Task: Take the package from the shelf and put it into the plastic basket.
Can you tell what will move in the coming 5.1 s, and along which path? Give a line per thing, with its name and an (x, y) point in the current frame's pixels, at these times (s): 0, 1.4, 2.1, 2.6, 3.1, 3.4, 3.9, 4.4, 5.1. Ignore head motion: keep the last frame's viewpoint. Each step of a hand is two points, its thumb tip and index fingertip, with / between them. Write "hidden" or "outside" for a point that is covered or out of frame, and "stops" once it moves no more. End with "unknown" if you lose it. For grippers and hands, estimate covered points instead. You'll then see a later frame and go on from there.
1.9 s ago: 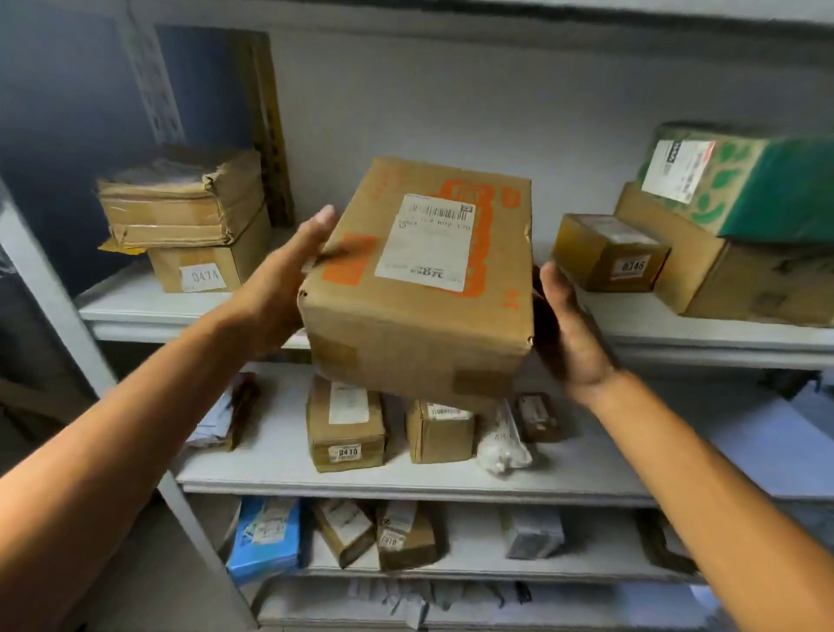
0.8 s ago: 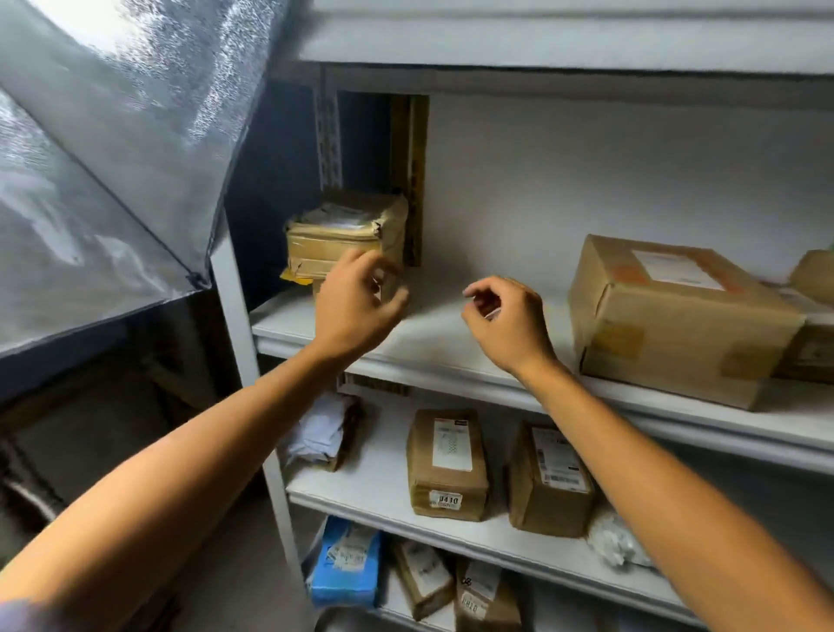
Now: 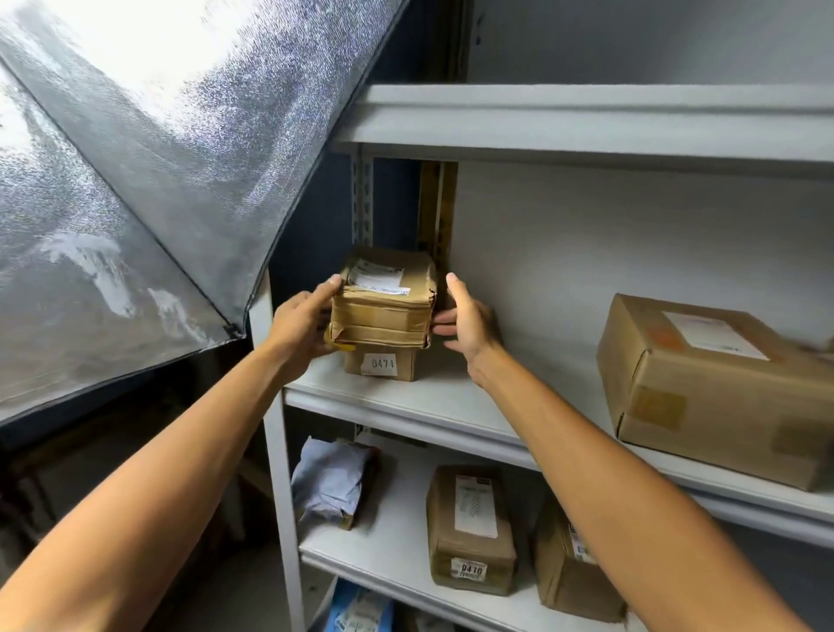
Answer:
crumpled cardboard box with yellow tape: (383, 300) (558, 462) outside hidden hidden hidden hidden hidden hidden
left hand: (340, 276)/(345, 305) (500, 460)/(503, 422) outside unknown
right hand: (449, 274)/(432, 293) (615, 488)/(599, 466) outside unknown

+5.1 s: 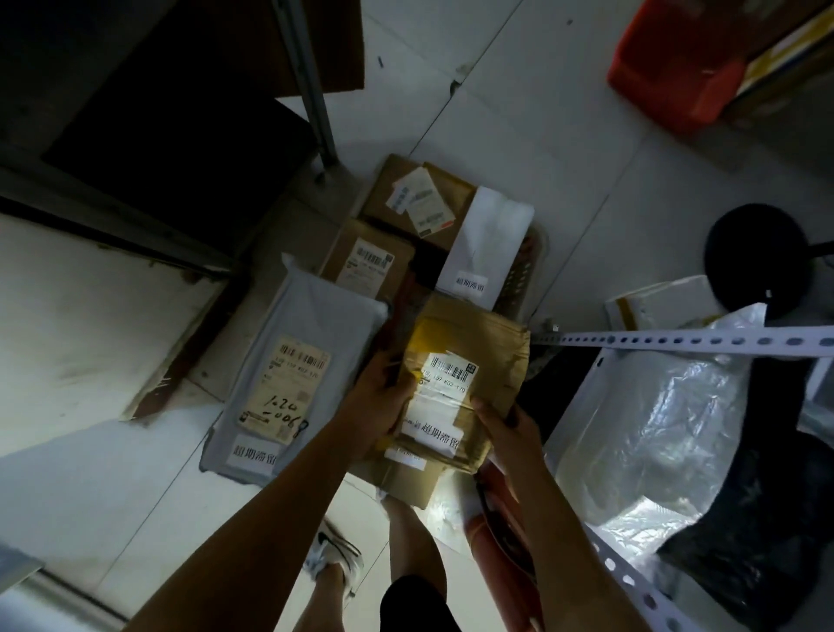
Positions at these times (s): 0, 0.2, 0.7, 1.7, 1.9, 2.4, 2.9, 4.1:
crumpled cardboard box with yellow tape: (459, 381) (479, 337) (471, 191) (403, 183) stops
left hand: (415, 377)/(414, 362) (455, 317)/(449, 298) (441, 194)/(435, 190) (361, 236)/(361, 228) (282, 274)/(291, 257) outside unknown
right hand: (466, 402)/(474, 397) (487, 364)/(493, 359) (490, 204)/(498, 198) (415, 198)/(421, 180) (343, 249)/(359, 245) outside unknown

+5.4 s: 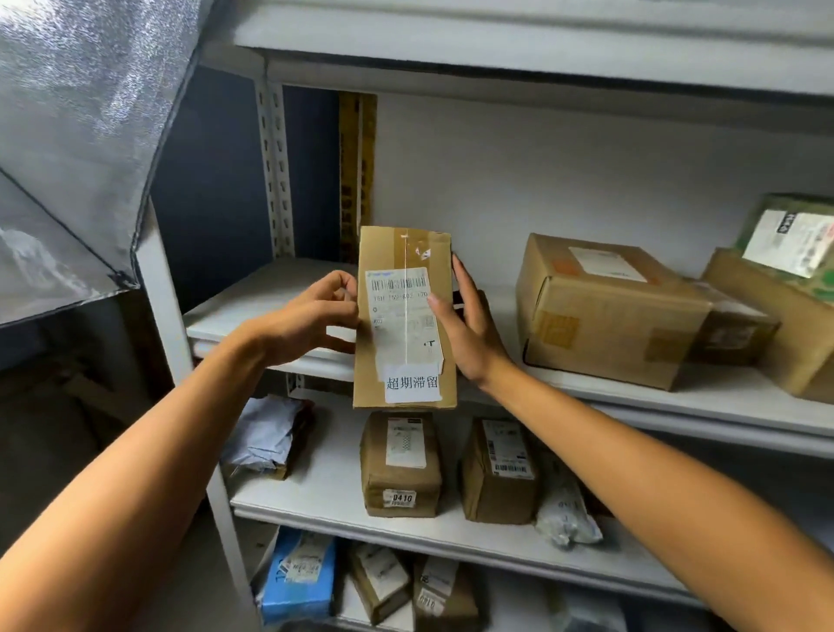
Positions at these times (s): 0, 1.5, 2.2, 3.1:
small cardboard box labeled 0471: (405, 318) outside hidden hidden
left hand: (358, 320)/(356, 302) outside unknown
right hand: (430, 301)/(449, 260) outside unknown

